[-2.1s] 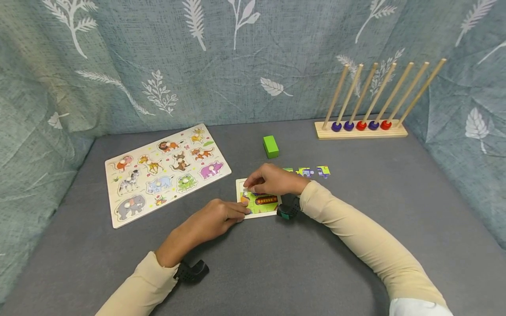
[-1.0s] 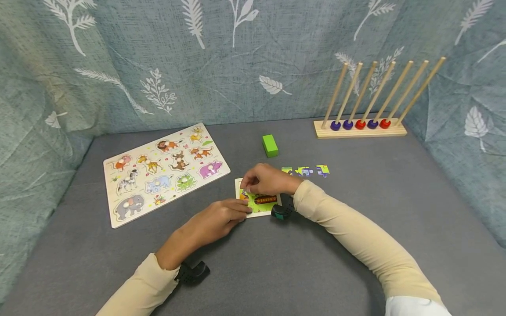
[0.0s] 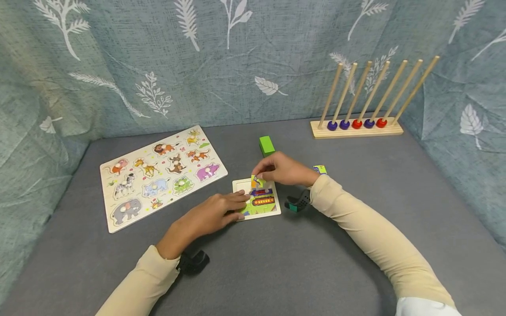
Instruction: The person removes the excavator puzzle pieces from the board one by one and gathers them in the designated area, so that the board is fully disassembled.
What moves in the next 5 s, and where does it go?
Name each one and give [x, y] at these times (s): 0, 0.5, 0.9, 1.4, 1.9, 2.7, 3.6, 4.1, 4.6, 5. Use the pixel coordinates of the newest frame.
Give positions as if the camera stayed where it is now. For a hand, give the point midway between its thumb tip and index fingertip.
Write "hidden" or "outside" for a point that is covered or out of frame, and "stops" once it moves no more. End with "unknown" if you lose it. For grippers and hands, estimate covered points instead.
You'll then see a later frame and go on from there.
green and orange puzzle piece: [258, 183] [263, 183] [269, 184] [278, 185] [284, 185] [287, 187] stops
right hand: [246, 176] [251, 178] [258, 179] [267, 179] [272, 179] [275, 180] [275, 178] [262, 181] [251, 185] [247, 185]

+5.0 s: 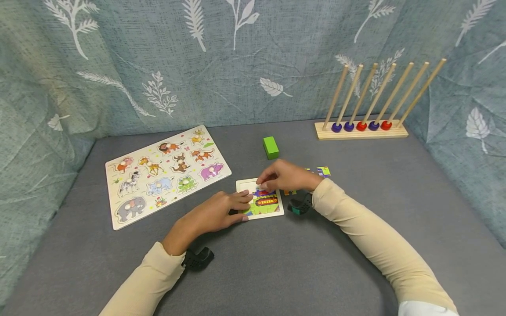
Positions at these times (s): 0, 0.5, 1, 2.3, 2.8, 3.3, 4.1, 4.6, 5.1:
purple and orange puzzle piece: [259, 197] [259, 197] [259, 197] [259, 196] [259, 196] [264, 191] [279, 189] [289, 187] [299, 186]
right hand: [250, 185] [250, 186] [248, 186] [247, 187] [246, 191] [250, 184] [265, 179] [274, 179] [286, 177]

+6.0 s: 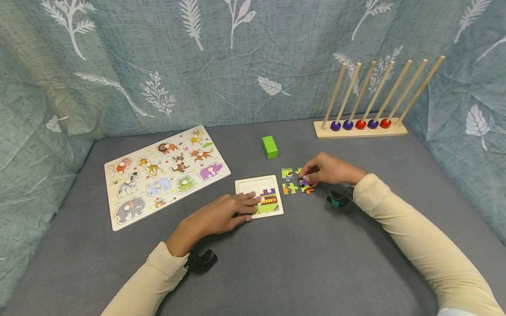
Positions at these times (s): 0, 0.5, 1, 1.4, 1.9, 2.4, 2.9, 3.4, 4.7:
right hand: [292, 178] [292, 178] [292, 176] [286, 176] [272, 180] [264, 184] [259, 184] [257, 185] [255, 191]

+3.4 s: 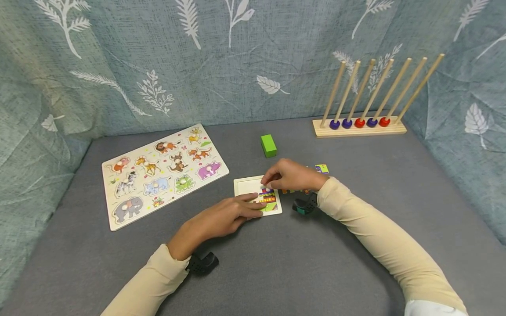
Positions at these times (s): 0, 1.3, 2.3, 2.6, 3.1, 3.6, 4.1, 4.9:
magenta and purple puzzle piece: [268, 194] [268, 194] [276, 188] [283, 186] [294, 185] [308, 182] [314, 180] [320, 182]
right hand: [255, 185] [254, 190] [263, 184] [269, 182] [281, 180] [293, 177] [300, 176] [305, 179]

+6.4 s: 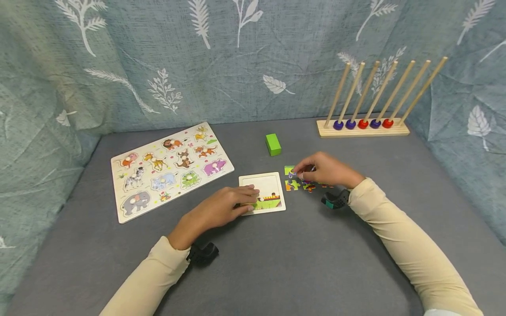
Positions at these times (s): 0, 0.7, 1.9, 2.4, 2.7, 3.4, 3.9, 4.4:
green and blue corner puzzle piece: hidden [250, 204] [250, 204] [250, 204] [250, 203] [250, 203] [250, 203] [260, 198]
right hand: [285, 175] [260, 186] [244, 194] [241, 191] [242, 190] [239, 192] [241, 196] [248, 188]

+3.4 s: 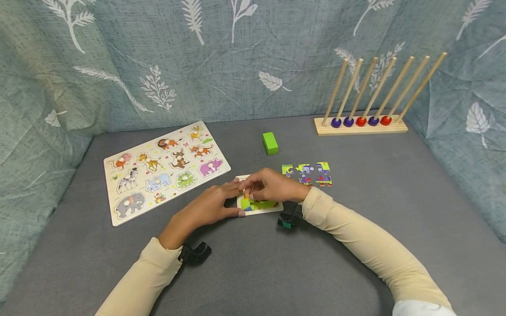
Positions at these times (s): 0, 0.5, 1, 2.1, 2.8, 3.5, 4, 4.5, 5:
green and blue corner puzzle piece: [247, 203] [248, 204] [257, 198] [288, 196] [293, 199] stops
right hand: [236, 192] [238, 197] [245, 188] [273, 188] [279, 192] [281, 189] [273, 187] [263, 189] [257, 192]

